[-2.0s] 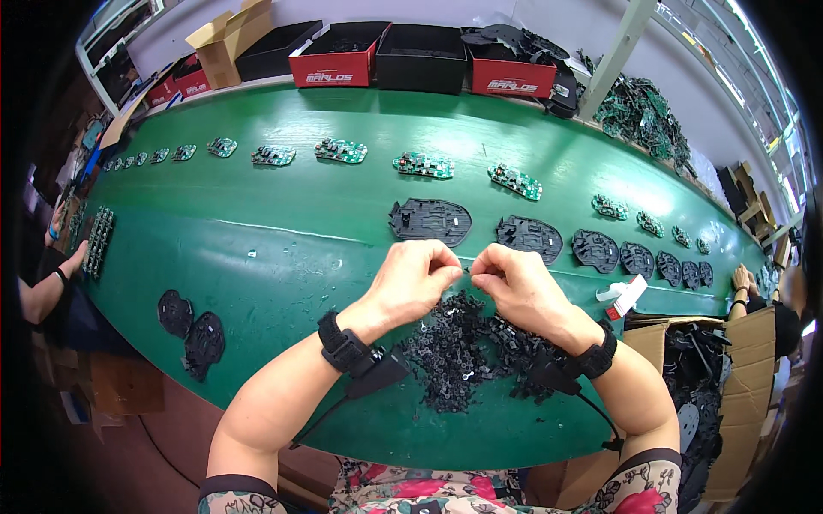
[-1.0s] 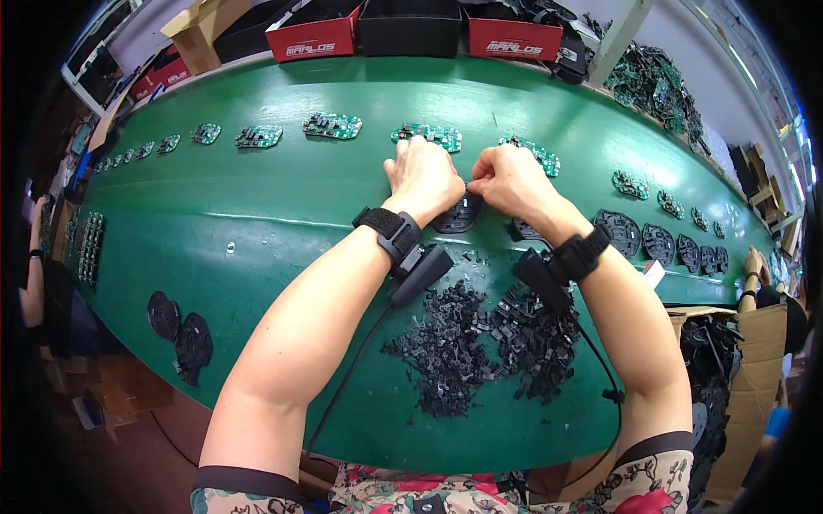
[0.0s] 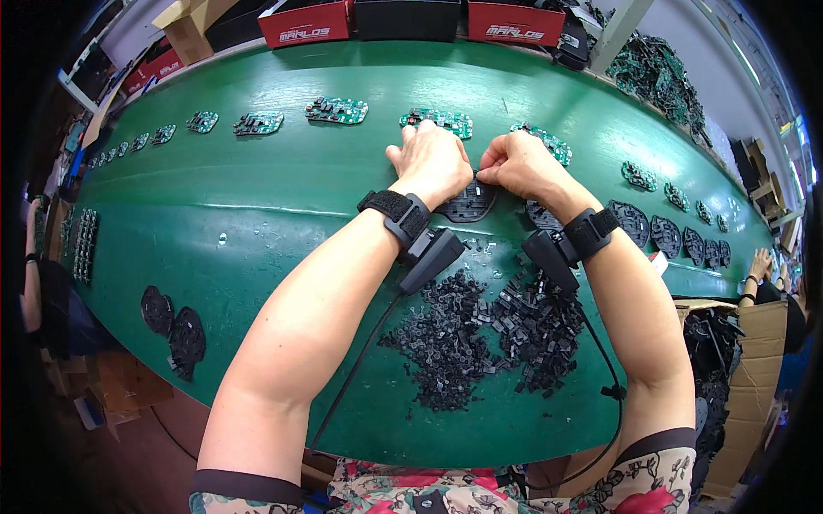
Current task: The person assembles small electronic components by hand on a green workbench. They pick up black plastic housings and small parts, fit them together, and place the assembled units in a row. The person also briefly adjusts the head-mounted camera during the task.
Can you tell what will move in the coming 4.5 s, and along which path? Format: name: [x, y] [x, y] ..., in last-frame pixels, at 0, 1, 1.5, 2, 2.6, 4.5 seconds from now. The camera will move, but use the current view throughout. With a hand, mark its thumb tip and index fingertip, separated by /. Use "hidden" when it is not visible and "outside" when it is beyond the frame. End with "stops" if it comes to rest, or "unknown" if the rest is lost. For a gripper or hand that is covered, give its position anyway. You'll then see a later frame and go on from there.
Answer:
black plastic mouse housing: [186, 342] [186, 342] [186, 342] [196, 339] [322, 226] [434, 188]
left hand: [460, 172]/[456, 169] [439, 140]/[425, 141] [181, 353]/[175, 347] [209, 364]/[191, 352] [309, 252]/[301, 234] [443, 186]/[445, 175]
right hand: [483, 178]/[487, 172] [522, 168]/[519, 160] [512, 248]/[530, 243] [529, 238]/[521, 236] [500, 177]/[498, 172] [446, 169]/[443, 173]

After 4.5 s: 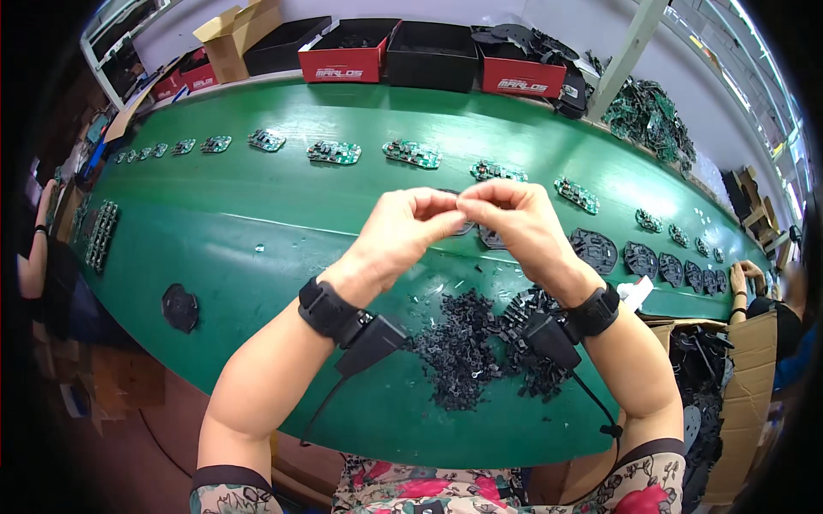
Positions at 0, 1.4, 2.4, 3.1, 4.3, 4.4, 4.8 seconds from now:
black plastic mouse housing: [454, 218] [468, 223] [496, 227] stops
black plastic mouse housing: [180, 307] [180, 307] hidden [246, 292] [336, 277] stops
left hand: [462, 217]/[462, 209] [463, 199]/[461, 197] [219, 240]/[215, 235] [261, 322]/[249, 283] [339, 326]/[337, 276] stops
right hand: [465, 204]/[461, 207] [478, 205]/[482, 200] [550, 227]/[550, 227] [540, 285]/[535, 273] stops

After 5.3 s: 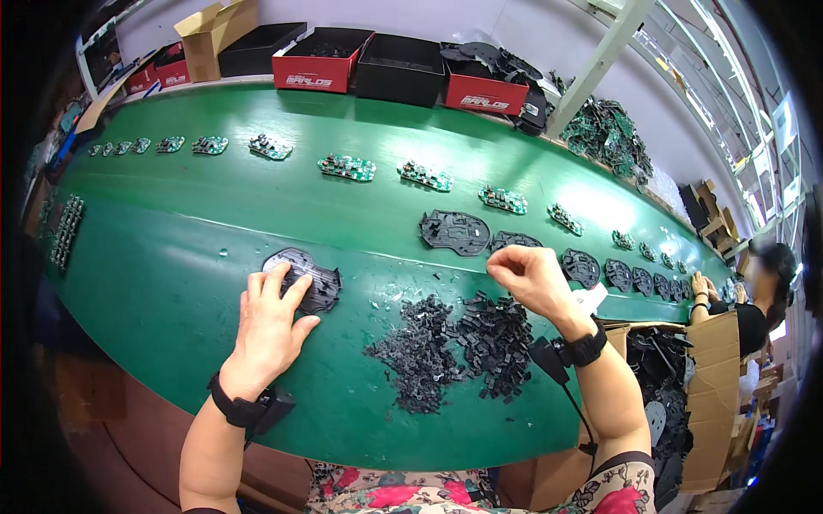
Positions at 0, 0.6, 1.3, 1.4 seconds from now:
black plastic mouse housing: [302, 280] [329, 237] [393, 211] [394, 211]
left hand: [310, 324]/[305, 280] [357, 275]/[341, 243] [353, 236]/[369, 225] [354, 234]/[371, 224]
right hand: [494, 268]/[492, 264] [463, 223]/[469, 220] [467, 228]/[479, 219] [467, 228]/[479, 219]

